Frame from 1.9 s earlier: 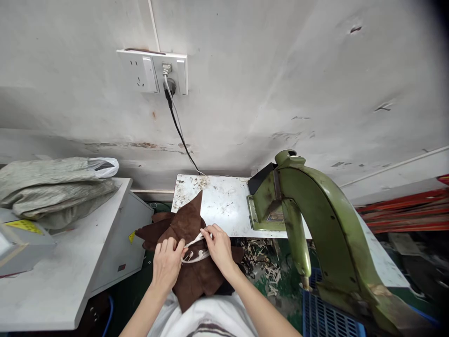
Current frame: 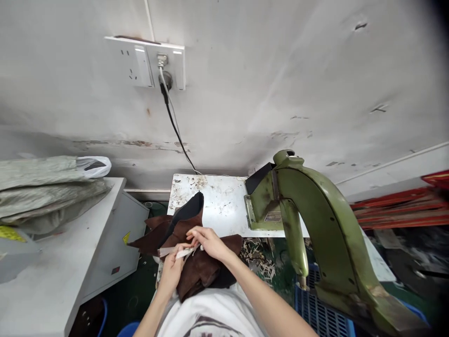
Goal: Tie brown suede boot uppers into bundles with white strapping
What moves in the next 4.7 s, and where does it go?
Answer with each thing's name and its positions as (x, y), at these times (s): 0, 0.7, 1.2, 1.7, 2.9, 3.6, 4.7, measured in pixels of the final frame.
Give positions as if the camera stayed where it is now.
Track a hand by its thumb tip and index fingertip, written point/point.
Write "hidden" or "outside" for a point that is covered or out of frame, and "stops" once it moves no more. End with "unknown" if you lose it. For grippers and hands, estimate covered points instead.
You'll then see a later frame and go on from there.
white strapping strip: (185, 251) (192, 247) (187, 254) (191, 250) (187, 255) (184, 258) (192, 259)
left hand: (185, 249)/(190, 250) (191, 240)/(177, 223) (168, 243)/(176, 251) (186, 252)/(187, 256) (182, 260)/(184, 259) (178, 255)/(180, 260) (187, 252)/(189, 252)
right hand: (189, 234)/(183, 240) (190, 256)/(188, 260) (189, 241)/(192, 245) (190, 233)/(193, 241) (186, 246)/(185, 250) (188, 258)/(184, 259) (190, 252)/(187, 250)

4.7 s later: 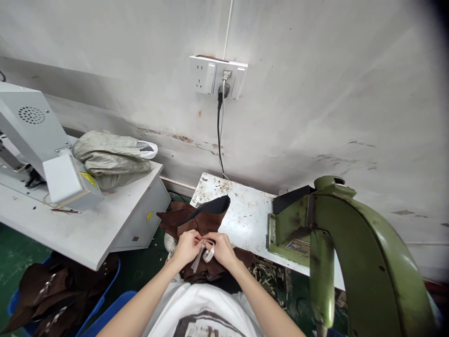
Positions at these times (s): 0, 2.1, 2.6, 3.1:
bundle of brown suede boot uppers: (202, 242) (231, 237) (230, 258) (230, 260)
white strapping strip: (205, 249) hidden (270, 252) (264, 256)
right hand: (205, 242)/(202, 240) outside unknown

